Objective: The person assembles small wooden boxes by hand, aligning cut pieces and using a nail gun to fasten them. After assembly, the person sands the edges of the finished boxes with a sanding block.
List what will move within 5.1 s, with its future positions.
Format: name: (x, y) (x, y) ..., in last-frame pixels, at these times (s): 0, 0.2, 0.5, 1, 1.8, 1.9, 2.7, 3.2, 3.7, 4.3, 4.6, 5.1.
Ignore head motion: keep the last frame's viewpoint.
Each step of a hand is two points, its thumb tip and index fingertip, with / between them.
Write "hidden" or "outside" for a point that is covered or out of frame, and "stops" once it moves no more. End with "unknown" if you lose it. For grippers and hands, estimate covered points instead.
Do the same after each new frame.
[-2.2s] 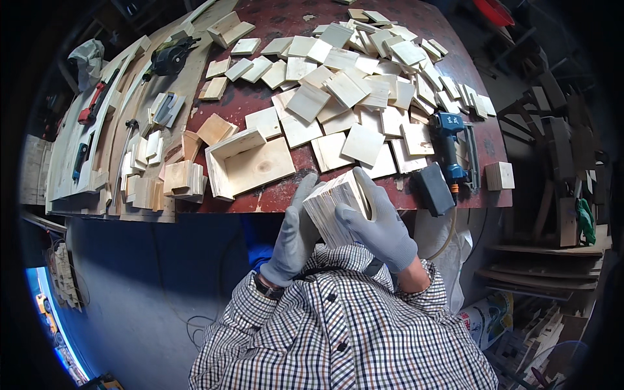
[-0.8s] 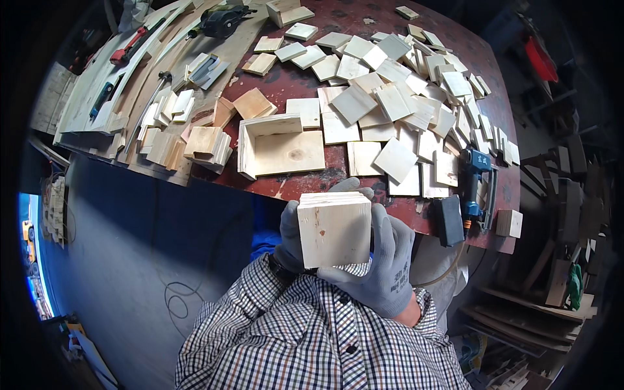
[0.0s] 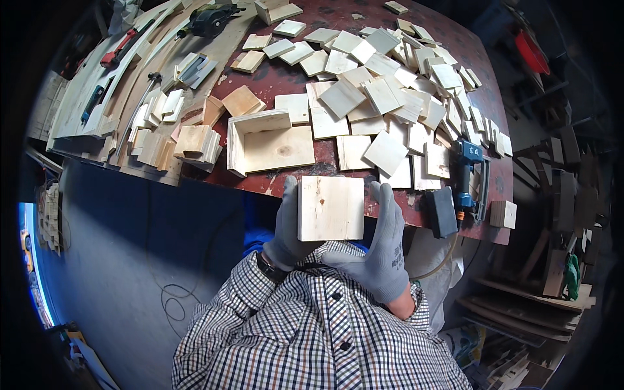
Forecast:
stack of square plywood pieces: (331, 208) (332, 200) (330, 196) (324, 196) (331, 213) (333, 215) (326, 221) (299, 193) (289, 191) (300, 198) (300, 201) (279, 199)
dark sandpaper-wrapped sanding block: (441, 212) (441, 212) (441, 212) (441, 212) (441, 212) (444, 203) (457, 209) (330, 199) (330, 214) (365, 148) (342, 160) (337, 207)
left hand: (333, 215)/(346, 182) (346, 219)/(345, 187) (346, 223)/(341, 182) (323, 199)/(338, 180) (332, 243)/(313, 180) (336, 252)/(317, 186) (334, 259)/(311, 184) (336, 225)/(306, 171) (302, 214)/(276, 173) (300, 217)/(287, 173) (298, 221)/(289, 177) (275, 220)/(275, 180)
right hand: (321, 258)/(387, 186) (327, 252)/(393, 184) (326, 252)/(390, 183) (327, 250)/(382, 184) (403, 222)/(422, 196) (431, 210)/(457, 192) (444, 216)/(468, 202) (329, 229)/(337, 178) (329, 246)/(329, 201) (347, 175)/(362, 131) (336, 183)/(339, 141) (334, 235)/(339, 194)

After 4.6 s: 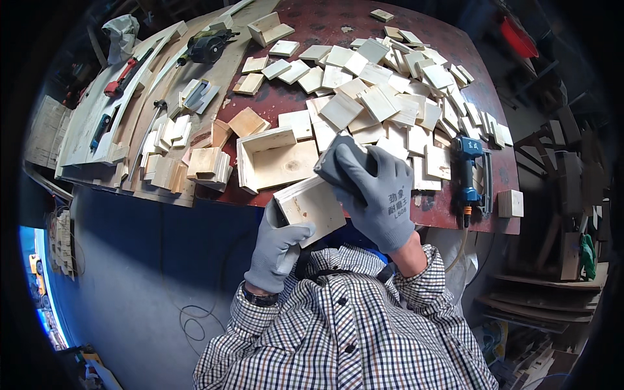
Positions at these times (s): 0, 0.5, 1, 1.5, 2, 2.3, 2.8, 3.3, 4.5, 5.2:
stack of square plywood pieces: (310, 211) (290, 210) (281, 215) (283, 202) (288, 181) (286, 176) (286, 175) (268, 171) (273, 181) (282, 182)
dark sandpaper-wrapped sanding block: (345, 168) (345, 212) (361, 196) (366, 183) (357, 183) (339, 195) (337, 193) (338, 189) (315, 196) (316, 214)
left hand: (310, 229)/(298, 189) (288, 230)/(285, 193) (261, 231)/(278, 201) (260, 214)/(282, 190) (280, 193)/(291, 180) (257, 184)/(285, 169) (263, 188)/(281, 173) (246, 187)/(270, 167) (277, 204)/(294, 178) (246, 219)/(279, 181)
right hand: (342, 190)/(340, 150) (345, 240)/(346, 200) (359, 223)/(363, 179) (356, 214)/(364, 168) (344, 216)/(353, 176) (338, 219)/(339, 184) (339, 219)/(338, 187) (338, 218)/(340, 187) (316, 223)/(310, 191) (320, 224)/(313, 218)

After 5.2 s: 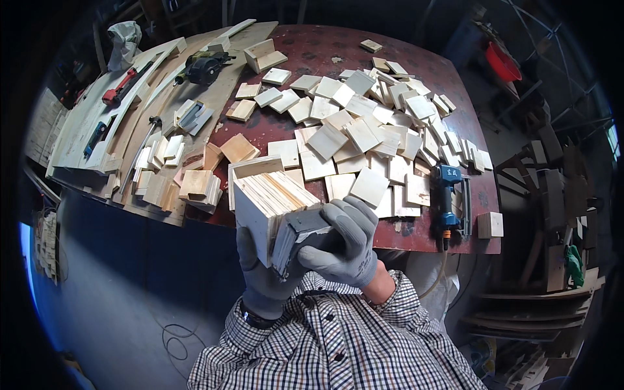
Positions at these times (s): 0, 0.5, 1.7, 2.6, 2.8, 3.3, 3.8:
stack of square plywood pieces: (271, 209) (268, 226) (284, 248) (243, 239) (298, 268) (310, 275) (298, 248)
dark sandpaper-wrapped sanding block: (303, 239) (300, 262) (343, 214) (335, 256) (337, 207) (353, 211) (356, 204)
left hand: (237, 241)/(268, 207) (251, 254)/(274, 223) (270, 268)/(274, 233) (253, 280)/(226, 212) (300, 284)/(272, 238) (308, 295)/(283, 263) (308, 287)/(283, 280)
right hand: (306, 248)/(300, 242) (314, 294)/(301, 240) (338, 232)/(349, 193) (347, 260)/(331, 220) (349, 227)/(332, 185) (366, 232)/(347, 183) (368, 257)/(355, 180)

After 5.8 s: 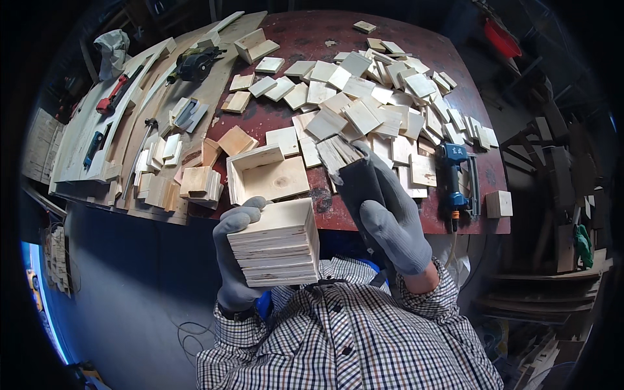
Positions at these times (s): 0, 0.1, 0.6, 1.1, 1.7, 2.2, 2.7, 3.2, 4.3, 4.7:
stack of square plywood pieces: (277, 244) (288, 249) (282, 240) (270, 220) (264, 204) (285, 204) (296, 199) (330, 216) (287, 206) (302, 222)
dark sandpaper-wrapped sanding block: (359, 190) (315, 190) (316, 186) (319, 181) (375, 182) (334, 201) (349, 201) (353, 192) (312, 228) (342, 192)
left hand: (289, 285)/(244, 216) (297, 286)/(256, 216) (275, 274)/(246, 199) (241, 260)/(250, 210) (258, 234)/(252, 191) (279, 228)/(282, 199) (283, 229)/(263, 186) (319, 248)/(269, 181) (282, 218)/(283, 191) (267, 210)/(291, 194)
right hand: (359, 215)/(349, 162) (334, 224)/(326, 159) (324, 222)/(319, 167) (329, 199)/(332, 149) (375, 183)/(377, 152) (334, 210)/(340, 172) (349, 199)/(345, 178) (345, 224)/(339, 185) (325, 264)/(322, 208) (344, 221)/(345, 177)

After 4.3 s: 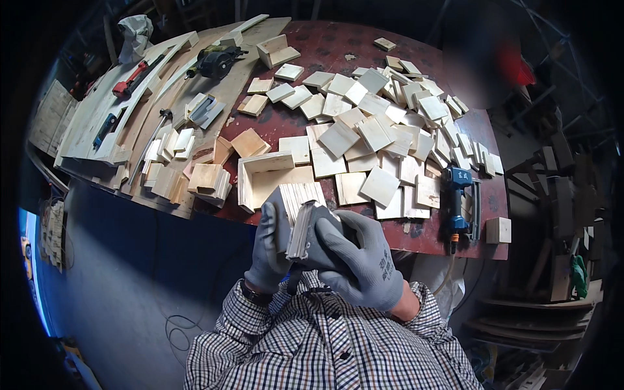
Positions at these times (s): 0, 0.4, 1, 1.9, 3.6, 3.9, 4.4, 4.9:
stack of square plywood pieces: (293, 213) (306, 229) (295, 230) (276, 245) (284, 245) (293, 231) (271, 217) (270, 237)
dark sandpaper-wrapped sanding block: (317, 236) (348, 205) (363, 198) (347, 204) (328, 216) (349, 215) (316, 232) (315, 241)
left hand: (287, 224)/(290, 198) (273, 215)/(298, 201) (269, 214)/(275, 197) (259, 229)/(262, 207) (284, 227)/(295, 204) (256, 209)/(284, 198) (246, 210)/(282, 202) (269, 225)/(285, 200)
right hand: (325, 272)/(329, 217) (348, 233)/(353, 190) (355, 226)/(360, 190) (329, 237)/(340, 199) (327, 263)/(337, 207) (340, 250)/(351, 207) (328, 260)/(331, 215) (317, 264)/(316, 230)

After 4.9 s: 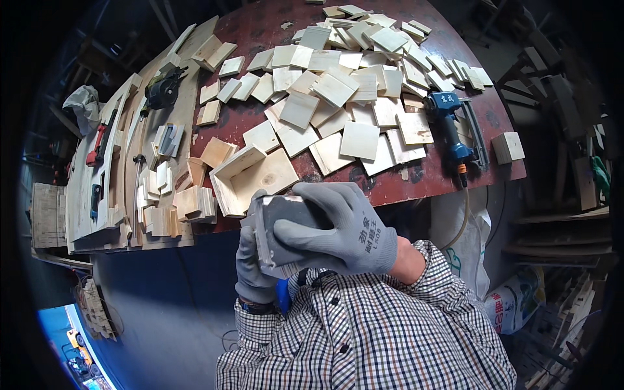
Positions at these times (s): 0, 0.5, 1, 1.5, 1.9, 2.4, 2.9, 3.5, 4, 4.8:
stack of square plywood pieces: (255, 239) (289, 236) (268, 233) (260, 235) (271, 204) (273, 196) (274, 189) (263, 205) (245, 199) (246, 192)
dark sandpaper-wrapped sanding block: (291, 232) (319, 200) (341, 172) (353, 188) (282, 218) (277, 209) (264, 235) (298, 210) (289, 199) (274, 168)
left hand: (245, 230)/(262, 194) (319, 264)/(232, 202) (304, 260)/(226, 212) (235, 262)/(215, 199) (302, 227)/(283, 195) (262, 217)/(281, 194) (244, 223)/(273, 196) (236, 214)/(275, 187) (286, 209)/(220, 193) (282, 199)/(236, 179)
right hand: (305, 253)/(283, 222) (327, 232)/(316, 182) (338, 191)/(338, 152) (345, 188)/(350, 154) (296, 249)/(278, 205) (297, 231)/(275, 199) (291, 249)/(258, 240) (306, 231)/(292, 198) (298, 214)/(301, 165) (282, 188)/(284, 139)

